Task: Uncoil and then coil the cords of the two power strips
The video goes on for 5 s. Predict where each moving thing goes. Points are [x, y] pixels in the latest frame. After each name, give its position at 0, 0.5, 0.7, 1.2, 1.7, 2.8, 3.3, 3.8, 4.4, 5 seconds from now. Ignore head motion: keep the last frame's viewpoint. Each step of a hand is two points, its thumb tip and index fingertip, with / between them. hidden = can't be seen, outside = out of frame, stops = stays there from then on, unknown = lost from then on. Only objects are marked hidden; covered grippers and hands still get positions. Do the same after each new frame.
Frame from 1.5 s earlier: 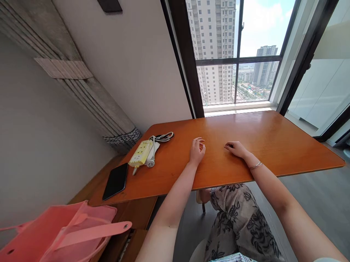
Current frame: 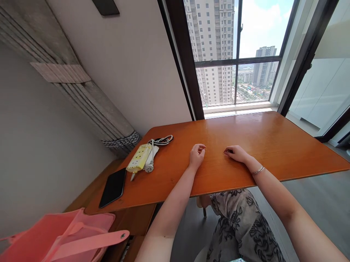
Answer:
left hand: [203, 149]/[205, 148] [203, 149]/[205, 148] [203, 149]/[205, 148] [204, 150]/[206, 149] [204, 149]/[206, 149] [203, 149]/[206, 149] [203, 150]/[205, 149] [204, 149]/[206, 149] [204, 150]/[206, 149] [161, 146]/[151, 138]

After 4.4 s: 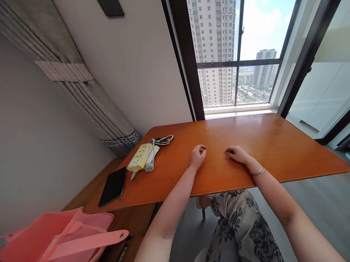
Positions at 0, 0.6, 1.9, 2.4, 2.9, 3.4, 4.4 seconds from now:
yellow power strip with black cord: [140, 157] [140, 157] [179, 147] [203, 149] [195, 155] stops
white and blue power strip with white cord: [153, 154] hidden [186, 149] [209, 151] [205, 155] [200, 160] [200, 160]
left hand: [205, 150]/[207, 149] [162, 146]/[152, 138] [186, 152]/[178, 136] [206, 156]/[204, 138] [215, 151]/[215, 137] [219, 153]/[222, 144] [223, 151]/[227, 146]
right hand: [226, 153]/[224, 155] [226, 153]/[224, 155] [227, 148]/[225, 147] [234, 136]/[226, 141] [233, 138]/[229, 139] [233, 137]/[231, 140] [228, 143]/[228, 142]

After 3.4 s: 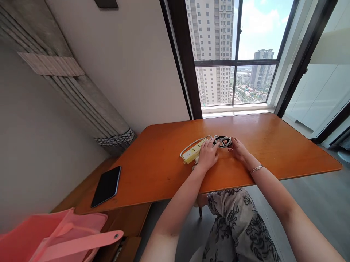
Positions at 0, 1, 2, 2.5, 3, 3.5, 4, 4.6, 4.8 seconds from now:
left hand: [216, 152]/[219, 143] [221, 150]/[224, 146] [221, 150]/[222, 151] [220, 151]/[220, 150] [222, 152]/[220, 152] [222, 152]/[220, 153] stops
right hand: [230, 136]/[229, 139] [225, 142]/[225, 141] [223, 144]/[225, 142] [221, 149]/[223, 142] [220, 149]/[224, 142] [223, 146]/[222, 146] [221, 145]/[225, 146] [225, 145]/[224, 144] [226, 145]/[225, 142]

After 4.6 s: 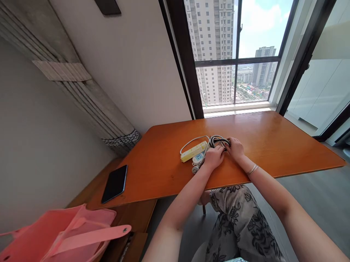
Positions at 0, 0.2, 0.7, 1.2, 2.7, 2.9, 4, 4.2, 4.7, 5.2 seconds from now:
yellow power strip with black cord: [194, 151] [194, 151] [194, 150] [195, 151] [185, 145] [186, 145] [185, 145] [186, 145] [186, 144] hidden
white and blue power strip with white cord: [199, 158] [199, 158] [197, 158] [198, 158] [193, 153] stops
left hand: [223, 152]/[223, 152] [222, 152]/[223, 152] [220, 149]/[219, 142] [224, 150]/[219, 140] [216, 149]/[218, 140] [219, 146]/[219, 141] [219, 147]/[218, 136] [218, 150]/[219, 137] [221, 153]/[221, 141] [227, 160]/[228, 147]
right hand: [226, 143]/[225, 142] [227, 143]/[226, 141] [229, 138]/[228, 138] [242, 134]/[240, 131] [230, 140]/[231, 132] [229, 140]/[230, 130] [230, 142]/[232, 142] [230, 140]/[230, 141] [262, 130]/[255, 133] unknown

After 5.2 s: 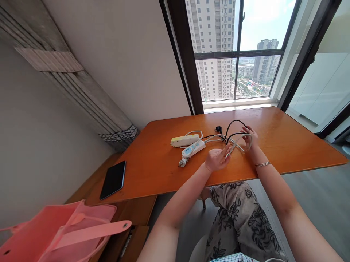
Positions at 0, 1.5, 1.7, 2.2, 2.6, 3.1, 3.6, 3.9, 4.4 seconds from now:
left hand: [228, 156]/[229, 144] [217, 140]/[216, 138] [222, 144]/[223, 142] [222, 140]/[211, 132] [221, 140]/[208, 131] [222, 144]/[209, 129] [214, 138]/[218, 139] [206, 131]/[209, 129] [206, 129]/[208, 130]

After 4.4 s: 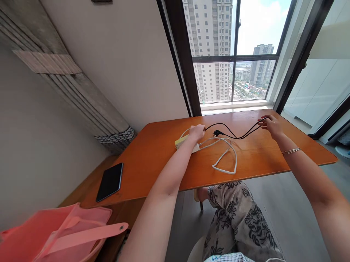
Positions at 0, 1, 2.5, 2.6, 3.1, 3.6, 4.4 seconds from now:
yellow power strip with black cord: [183, 141] [213, 139] [216, 175] [215, 175] [207, 189] [219, 186] [216, 189]
left hand: [204, 131]/[205, 132] [208, 110]/[207, 116] [232, 141]/[227, 147] [236, 145]/[230, 150] [239, 153]/[225, 162] [191, 120]/[192, 146] [195, 123]/[196, 147]
right hand: [262, 118]/[262, 119] [228, 134]/[227, 128] [222, 149]/[224, 134] [225, 148]/[225, 131] [243, 145]/[239, 141] [249, 150]/[240, 148] [254, 130]/[246, 125]

